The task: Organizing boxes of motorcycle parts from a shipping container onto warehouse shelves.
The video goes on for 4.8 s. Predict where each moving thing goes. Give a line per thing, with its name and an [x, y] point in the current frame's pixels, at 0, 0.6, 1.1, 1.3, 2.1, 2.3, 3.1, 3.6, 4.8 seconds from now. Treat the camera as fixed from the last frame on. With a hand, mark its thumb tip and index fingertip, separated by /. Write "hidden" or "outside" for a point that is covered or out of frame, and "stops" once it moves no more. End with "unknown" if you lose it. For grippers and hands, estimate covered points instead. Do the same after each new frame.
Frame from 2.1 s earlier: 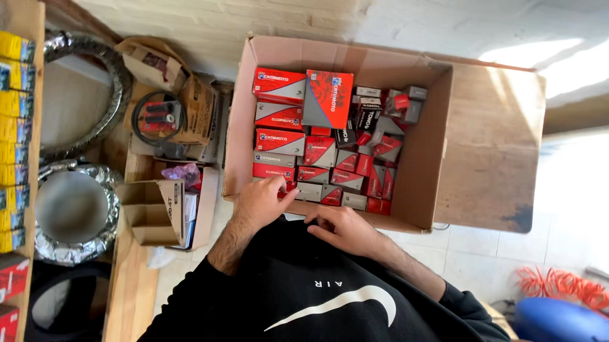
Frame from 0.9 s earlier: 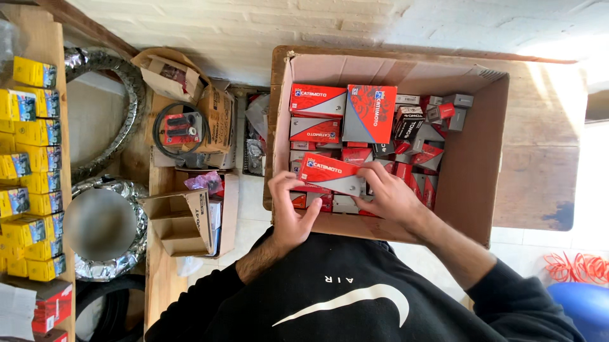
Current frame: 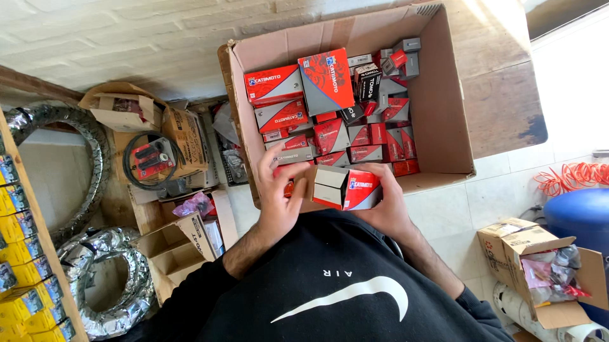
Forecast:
red and gray Catimoto parts box: [345, 188] [327, 195] [334, 195] [347, 193] [427, 153] [440, 147] [409, 150] [422, 136] [422, 136]
clear plastic bag: hidden [320, 194] [328, 191] [333, 192] [376, 168] [382, 163] [434, 151] [422, 155] [392, 163]
black ignition switch with white connector: hidden hidden hidden hidden hidden [380, 164] [443, 153] [429, 156] [387, 172]
left hand: [303, 178]/[299, 157] [316, 208]/[306, 210] [330, 214]/[317, 169] [348, 226]/[326, 157] [389, 177]/[370, 146] [393, 176]/[372, 144] [365, 181]/[363, 139] [386, 182]/[380, 137] [396, 187]/[368, 149]
right hand: [342, 208]/[361, 166] [335, 208]/[351, 166] [340, 210]/[353, 166] [344, 210]/[351, 164] [377, 167]/[387, 158] [391, 156]/[395, 158] [467, 127]/[456, 141] [449, 126]/[441, 138] [406, 173]/[406, 153]

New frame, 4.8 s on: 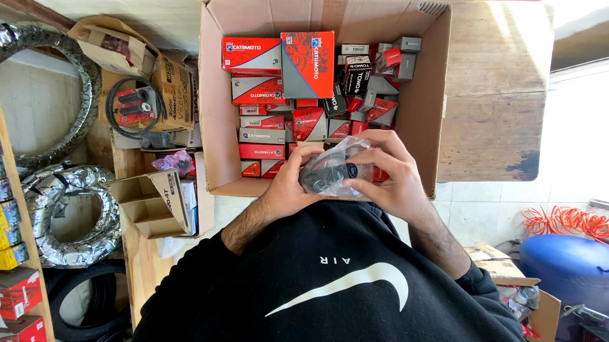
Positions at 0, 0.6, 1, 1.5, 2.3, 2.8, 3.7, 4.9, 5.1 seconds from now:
clear plastic bag: [336, 169] [336, 173] [336, 175] [335, 173] [315, 164] [307, 134] [337, 166] [365, 146] [365, 146]
black ignition switch with white connector: [328, 177] [327, 174] [327, 175] [327, 175] [381, 154] [388, 155] [384, 160] [326, 166] [327, 170]
black-headed keys: hidden hidden [405, 157] [417, 155] [436, 152] [443, 155] [428, 156] hidden hidden
left hand: [338, 194]/[320, 147] [336, 194]/[328, 151] [328, 192]/[320, 150] [329, 195]/[320, 151] [301, 169]/[295, 169] [307, 152]/[297, 147] [324, 177]/[319, 171] [338, 185]/[336, 153] [340, 180]/[338, 154]
right hand: [342, 183]/[348, 162] [334, 181]/[331, 174] [404, 156]/[426, 156] [343, 184]/[345, 162] [411, 142]/[406, 137] [426, 143]/[419, 142] [411, 146]/[408, 148] [342, 166]/[342, 155] [337, 171]/[331, 168]

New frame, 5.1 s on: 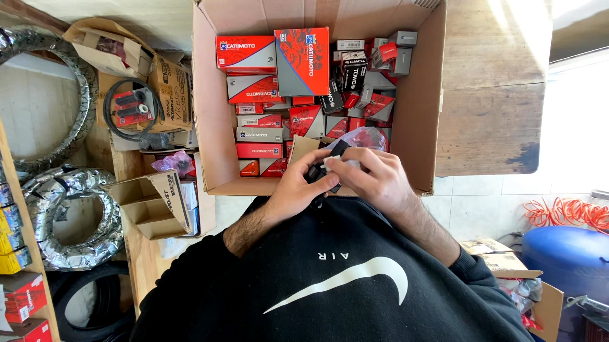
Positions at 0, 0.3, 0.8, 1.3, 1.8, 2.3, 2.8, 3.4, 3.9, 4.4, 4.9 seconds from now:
black ignition switch with white connector: [324, 167] [321, 168] [318, 187] [318, 185] [319, 186] [317, 185] [315, 185] [318, 188] [329, 191] [316, 193] [320, 191]
black-headed keys: hidden hidden [365, 186] [363, 187] [360, 188] [360, 183] [358, 180] [375, 196] [375, 171] [381, 175] [383, 179]
left hand: [338, 177]/[336, 151] [331, 173]/[332, 153] [326, 180]/[335, 167] [327, 176]/[335, 171] [326, 175]/[338, 169] [328, 175]/[335, 176] [330, 180]/[332, 175] [326, 185]/[332, 178] [332, 234]/[338, 183] [315, 215]/[334, 181] [322, 212]/[334, 176]
right hand: [335, 168]/[328, 165] [336, 163]/[330, 154] [338, 185]/[334, 172] [332, 185]/[329, 171] [332, 185]/[330, 176] [331, 180]/[329, 171] [334, 186]/[334, 175] [346, 196]/[344, 191] [364, 178]/[362, 156] [365, 179]/[373, 167] [372, 176]/[369, 169]

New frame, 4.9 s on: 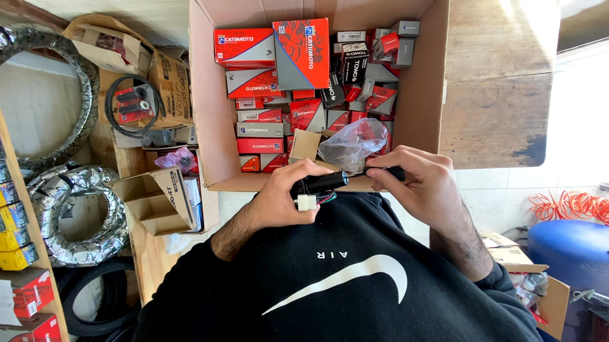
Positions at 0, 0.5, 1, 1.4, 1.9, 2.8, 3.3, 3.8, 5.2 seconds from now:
black ignition switch with white connector: [319, 186] [321, 178] [320, 179] [318, 171] [317, 173] [321, 184] [319, 185] [323, 188] [320, 192]
black-headed keys: [383, 173] [376, 163] [364, 170] [367, 160] [374, 164] [363, 180] [371, 180] [373, 182] [372, 193]
left hand: [321, 208]/[333, 171] [325, 197]/[334, 162] [322, 196]/[323, 164] [318, 189]/[305, 157] [318, 186]/[309, 161] [319, 186]/[316, 178] [316, 195]/[310, 179] [318, 192]/[314, 167] [309, 190]/[310, 171]
right hand: [372, 170]/[368, 163] [360, 164]/[362, 159] [346, 184]/[341, 165] [348, 171]/[349, 155] [359, 162]/[364, 174] [361, 184]/[367, 186] [359, 190]/[363, 173] [365, 191]/[366, 170] [361, 204]/[364, 193]

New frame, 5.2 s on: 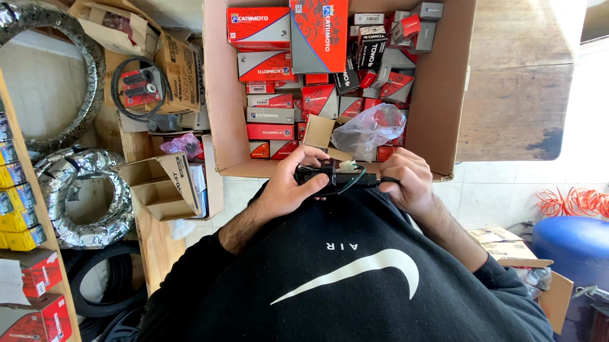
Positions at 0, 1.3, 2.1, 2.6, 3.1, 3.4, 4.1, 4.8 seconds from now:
black ignition switch with white connector: [335, 179] [289, 172] [312, 161] [310, 164] [294, 159] [300, 156] [347, 164] [362, 160]
black-headed keys: [388, 181] [359, 160] [372, 143] [383, 150] [408, 144] [399, 148] [406, 156] [413, 164]
left hand: [324, 176]/[325, 157] [274, 166]/[293, 155] [301, 164]/[310, 145] [303, 163]/[309, 145] [289, 162]/[293, 142] [289, 156]/[295, 136] [334, 185]/[341, 142] [354, 171]/[353, 137]
right hand: [377, 191]/[380, 181] [352, 163]/[358, 146] [352, 160]/[361, 147] [352, 160]/[358, 152] [380, 153]/[384, 148] [384, 155]/[390, 129] [388, 140]/[366, 128] [382, 166]/[382, 144]

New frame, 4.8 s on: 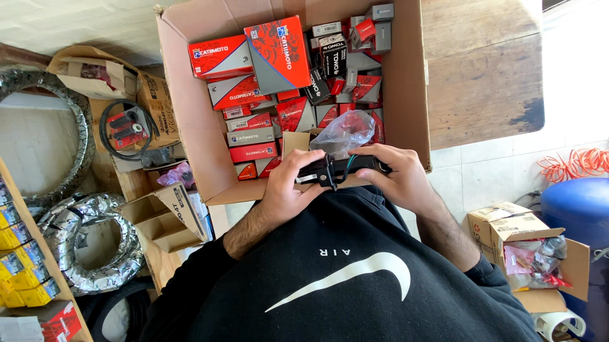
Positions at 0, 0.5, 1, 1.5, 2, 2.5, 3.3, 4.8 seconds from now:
clear plastic bag: [344, 134] [348, 138] [344, 156] [319, 137] [337, 150] [344, 155] [341, 154] [335, 161]
black ignition switch with white connector: [335, 171] [393, 120] [374, 144] [356, 146] [356, 158] [344, 157] [337, 151] [325, 168]
black-headed keys: [383, 167] hidden hidden hidden hidden hidden hidden [401, 153]
left hand: [331, 182]/[322, 150] [350, 127]/[328, 137] [337, 142]/[330, 151] [344, 149]/[338, 157] [352, 163]/[348, 170] [324, 154]/[322, 165] [315, 146]/[318, 156] [347, 203]/[335, 148]
right hand: [353, 174]/[351, 152] [415, 124]/[420, 109] [386, 150]/[389, 130] [362, 158]/[362, 138] [354, 159]/[370, 148] [365, 167]/[361, 158] [357, 160]/[354, 152] [390, 155]/[384, 134]

